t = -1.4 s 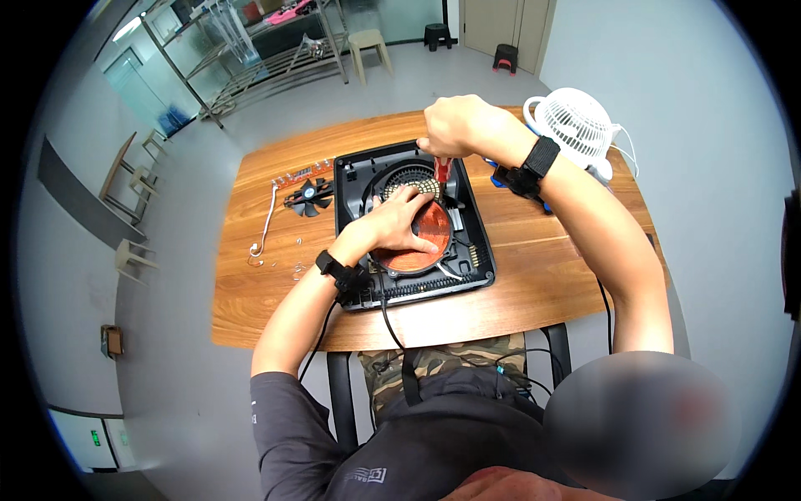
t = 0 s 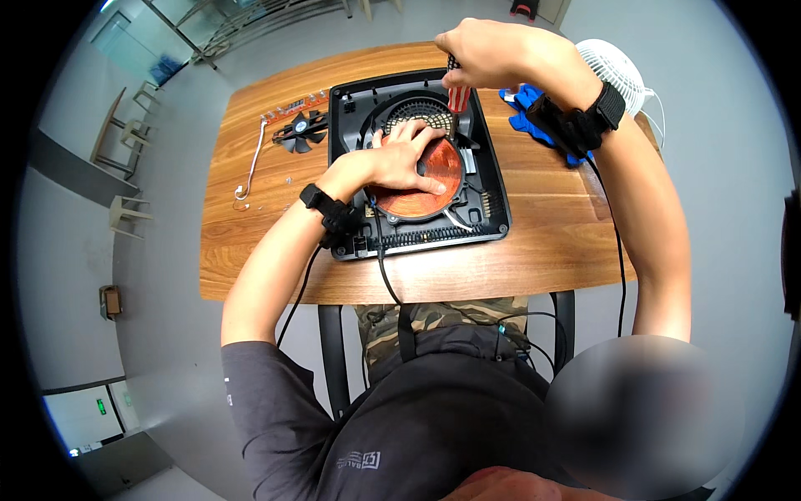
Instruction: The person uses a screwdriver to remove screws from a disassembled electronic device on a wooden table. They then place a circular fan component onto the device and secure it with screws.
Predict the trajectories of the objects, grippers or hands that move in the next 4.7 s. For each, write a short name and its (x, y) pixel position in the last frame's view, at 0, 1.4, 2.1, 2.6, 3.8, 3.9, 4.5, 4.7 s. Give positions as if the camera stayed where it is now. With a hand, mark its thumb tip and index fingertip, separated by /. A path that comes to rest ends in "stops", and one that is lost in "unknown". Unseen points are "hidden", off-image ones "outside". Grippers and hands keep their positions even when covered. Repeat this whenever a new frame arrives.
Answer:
right hand: (448, 77)/(464, 59) (439, 83)/(480, 76) (442, 83)/(474, 74) (436, 78)/(479, 75) (443, 86)/(476, 68) (444, 86)/(477, 68) (428, 81)/(464, 64) (451, 86)/(462, 66)

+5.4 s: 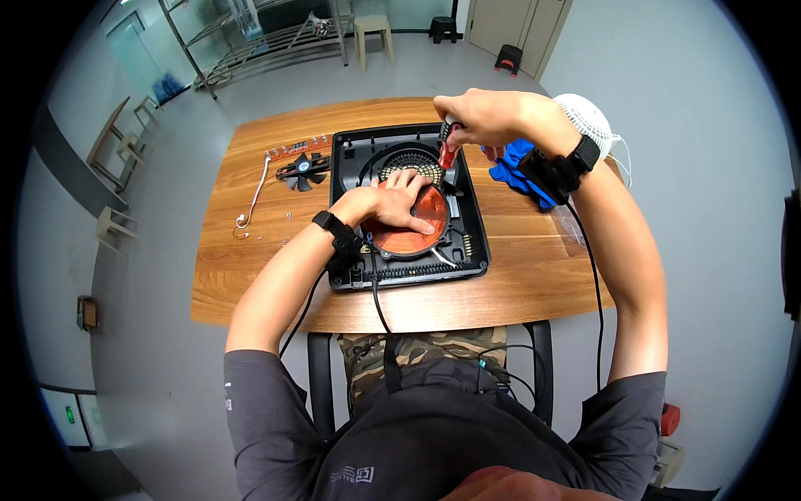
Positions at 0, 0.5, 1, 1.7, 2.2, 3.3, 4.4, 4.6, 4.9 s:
red and black handled screwdriver: (448, 153) (444, 156) (444, 157) (445, 159) (445, 159) (409, 177) (522, 170) (522, 182) (531, 181)
left hand: (429, 238)/(427, 180) (430, 237)/(427, 179) (431, 237)/(428, 178) (434, 236)/(430, 178) (432, 237)/(428, 179) (436, 231)/(436, 176) (281, 192)/(282, 173) (287, 173)/(291, 163) (290, 168)/(298, 158)
right hand: (445, 140)/(457, 125) (439, 140)/(453, 121) (433, 139)/(462, 122) (441, 138)/(460, 128) (438, 137)/(482, 136) (460, 155)/(466, 132) (533, 159)/(543, 153) (529, 175)/(542, 169) (527, 177)/(540, 175)

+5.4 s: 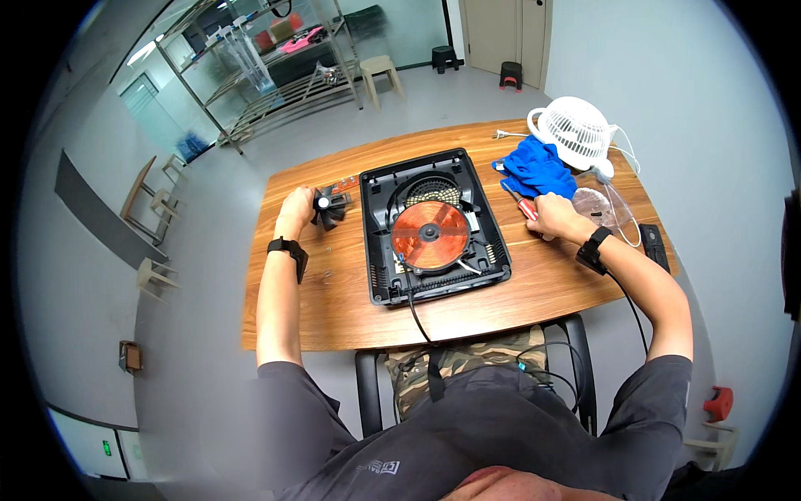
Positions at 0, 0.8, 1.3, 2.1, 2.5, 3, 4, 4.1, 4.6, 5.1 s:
black cooling fan with bracket: (327, 207) (395, 172) (426, 166) (422, 168) (420, 176) (423, 180) (425, 181) (427, 180) stops
left hand: (308, 211)/(312, 198) (377, 180)/(376, 168) (399, 177)/(399, 173) (398, 170)/(404, 175) (393, 197)/(393, 190) (396, 198)/(393, 185) (395, 184)/(392, 182) (395, 184)/(392, 183) (398, 188)/(396, 187) (405, 202)/(402, 189)
right hand: (531, 223)/(542, 213) (509, 188)/(520, 176) (448, 165)/(444, 154) (451, 171)/(443, 157) (448, 182)/(443, 170) (451, 187)/(447, 174) (452, 173)/(447, 169) (451, 173)/(449, 171) (452, 178)/(455, 180) (459, 180)/(460, 173)

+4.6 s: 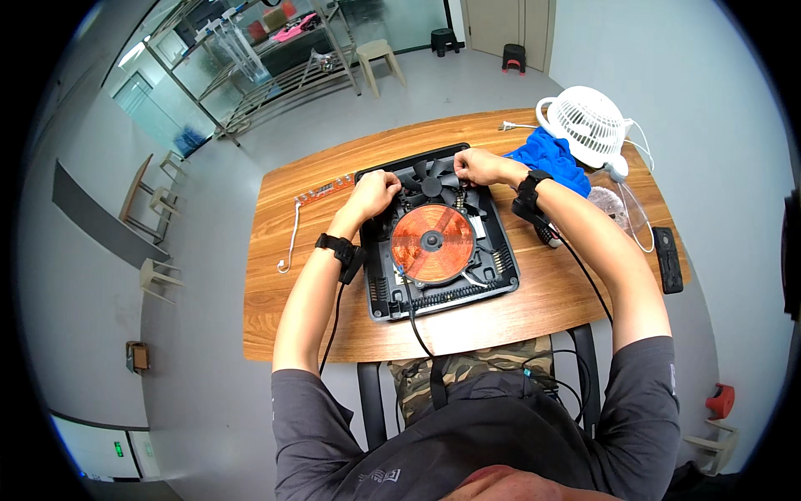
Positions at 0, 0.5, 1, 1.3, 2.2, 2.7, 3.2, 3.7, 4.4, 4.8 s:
left hand: (398, 188)/(395, 186) (405, 204)/(402, 188) (405, 200)/(400, 190) (391, 182)/(386, 177) (392, 184)/(393, 177) (407, 199)/(404, 177) (402, 205)/(403, 189) stops
right hand: (455, 175)/(459, 177) (463, 178)/(463, 170) (463, 181)/(464, 172) (449, 166)/(454, 161) (451, 173)/(448, 159) (458, 183)/(455, 170) (459, 193)/(457, 180) (459, 191)/(454, 179) (470, 190)/(463, 183) (471, 190)/(464, 183)

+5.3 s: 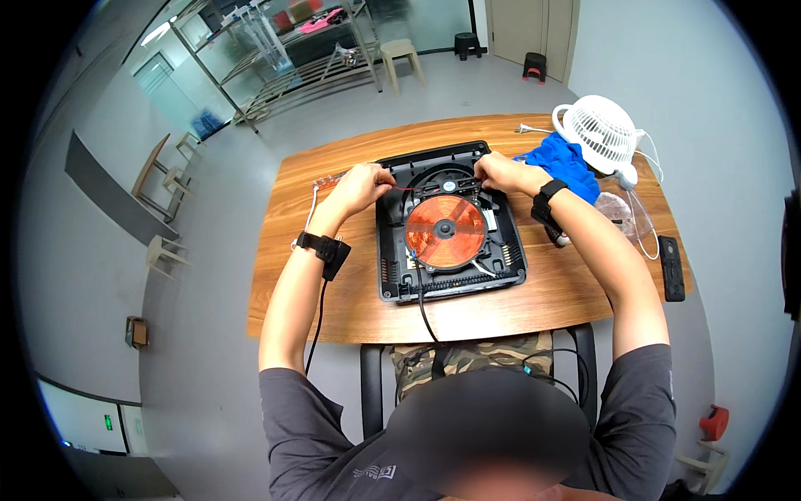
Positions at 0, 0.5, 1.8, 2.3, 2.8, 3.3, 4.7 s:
left hand: (388, 189)/(391, 183) (384, 202)/(387, 201) (390, 230)/(390, 223) (389, 225)/(384, 217) (395, 231)/(387, 217) (397, 230)/(392, 220) (338, 253)/(340, 248)
right hand: (484, 188)/(480, 180) (484, 187)/(479, 179) (483, 187)/(477, 179) (483, 187)/(477, 179) (483, 186)/(476, 179) (484, 187)/(477, 178) (533, 208)/(544, 191)

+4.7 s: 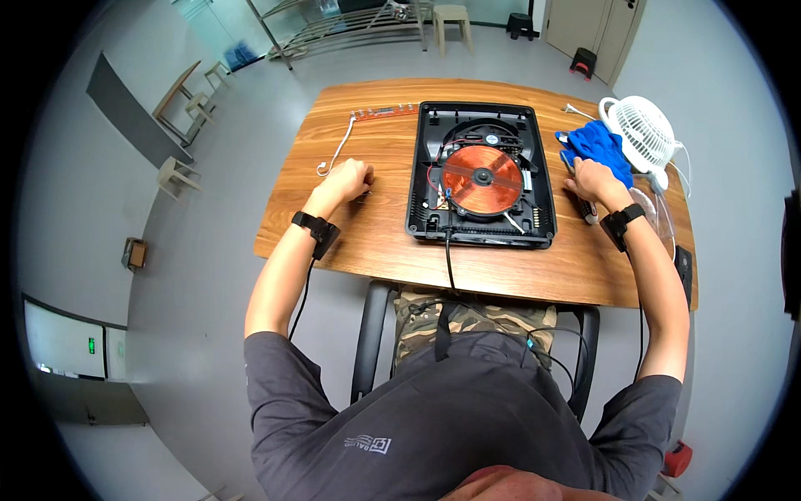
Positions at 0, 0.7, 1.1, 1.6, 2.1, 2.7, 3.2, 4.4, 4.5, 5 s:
red and black handled screwdriver: (586, 205) (566, 136) (533, 141) (527, 143) (529, 142) (539, 137) (556, 125) (549, 116) (547, 115) (543, 110)
small silver screw: (369, 190) (427, 144) (468, 134) (471, 136) (473, 135) (484, 133) (500, 129) (519, 138) stops
left hand: (362, 186)/(365, 182) (427, 144)/(425, 146) (467, 134)/(466, 132) (468, 132)/(468, 135) (469, 129)/(471, 133) (478, 133)/(480, 134) (496, 140)/(496, 127) (492, 152)/(490, 141) stops
right hand: (565, 184)/(578, 172) (568, 146)/(571, 139) (535, 148)/(535, 137) (527, 152)/(526, 140) (529, 152)/(528, 141) (545, 150)/(544, 135) (561, 133)/(562, 121) (557, 120)/(557, 109) (555, 119)/(555, 109) (550, 115)/(551, 104)

